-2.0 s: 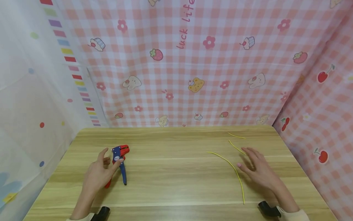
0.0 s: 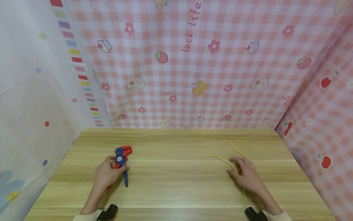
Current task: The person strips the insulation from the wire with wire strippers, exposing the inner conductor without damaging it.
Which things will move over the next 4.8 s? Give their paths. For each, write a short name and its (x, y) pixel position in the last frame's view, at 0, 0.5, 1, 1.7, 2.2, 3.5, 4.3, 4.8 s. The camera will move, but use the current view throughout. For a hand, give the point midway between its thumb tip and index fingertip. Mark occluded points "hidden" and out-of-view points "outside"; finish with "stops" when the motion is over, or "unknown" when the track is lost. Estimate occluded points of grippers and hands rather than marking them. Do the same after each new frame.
red and blue wire stripper: (120, 160) (120, 161) (120, 161) (121, 160) (117, 159) (129, 157) (134, 155) (138, 156)
long yellow wire: (235, 169) (232, 166) (232, 166) (236, 162) (235, 163) (227, 157) (221, 153) (219, 152)
left hand: (123, 159) (124, 159) (123, 160) (125, 163) (124, 161) (137, 155) (145, 155) (148, 155)
right hand: (225, 161) (228, 163) (228, 163) (232, 160) (230, 160) (224, 154) (219, 151) (217, 150)

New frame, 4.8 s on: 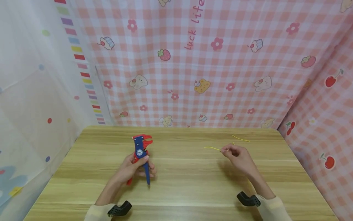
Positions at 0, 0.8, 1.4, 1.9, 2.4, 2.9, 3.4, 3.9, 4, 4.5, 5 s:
red and blue wire stripper: (140, 153) (146, 154) (151, 154) (154, 154) (158, 155) (162, 154) (164, 153) (167, 153) (167, 152) (171, 153) (171, 154)
long yellow wire: (221, 151) (218, 149) (217, 149) (215, 148) (211, 146) (210, 145) (208, 144) stops
left hand: (150, 153) (156, 155) (160, 155) (164, 155) (167, 155) (170, 155) (173, 155) (176, 154) (176, 154) (180, 155) (181, 156)
right hand: (219, 149) (216, 147) (215, 147) (213, 145) (210, 144) (208, 143) (206, 143) stops

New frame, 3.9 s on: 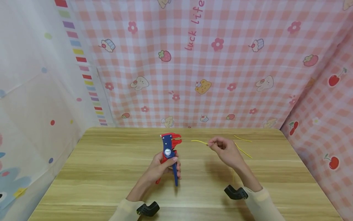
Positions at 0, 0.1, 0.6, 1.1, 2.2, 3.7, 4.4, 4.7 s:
left hand: (177, 155) (177, 155) (181, 155) (182, 157) (183, 157) (183, 159) (183, 163) (183, 164)

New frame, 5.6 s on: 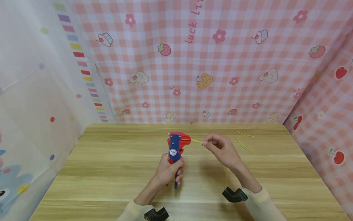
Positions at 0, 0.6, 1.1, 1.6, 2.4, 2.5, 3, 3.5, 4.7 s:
red and blue wire stripper: (174, 153) (172, 152) (171, 152) (170, 151) (170, 151) (170, 151) (158, 145) (156, 143) (159, 150)
long yellow wire: (202, 143) (203, 142) (203, 141) (204, 141) (204, 141) (204, 141) (217, 134) (219, 134) (217, 136)
left hand: (182, 161) (182, 158) (181, 158) (179, 158) (179, 157) (179, 157) (170, 151) (168, 147) (170, 152)
right hand: (201, 142) (202, 141) (203, 141) (204, 140) (204, 140) (203, 140) (214, 135) stops

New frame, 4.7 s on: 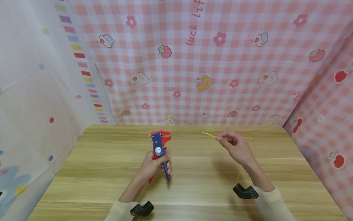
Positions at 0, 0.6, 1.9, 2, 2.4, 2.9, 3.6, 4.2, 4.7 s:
red and blue wire stripper: (159, 152) (157, 156) (160, 160) stops
long yellow wire: (217, 138) (220, 141) (229, 146) (230, 146) (231, 148) (229, 149) (227, 153) (227, 154) (238, 157)
left hand: (169, 153) (168, 158) (170, 163) stops
right hand: (215, 137) (218, 140) (225, 144) (226, 145) (228, 147) (228, 148) (226, 150) (227, 150) (232, 143)

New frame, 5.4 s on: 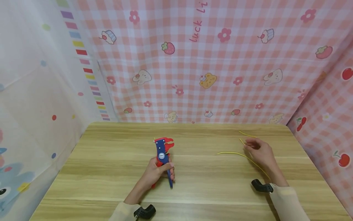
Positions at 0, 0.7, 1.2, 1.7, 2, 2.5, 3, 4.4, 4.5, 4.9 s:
medium-length yellow wire: (245, 145) (242, 146) (241, 146) (240, 143) (237, 144) (234, 144) (232, 143) (221, 144) (220, 144) (216, 145)
right hand: (241, 142) (240, 144) (239, 145) (237, 142) (236, 142) (232, 143) (230, 142) (218, 144) (217, 144) (214, 145)

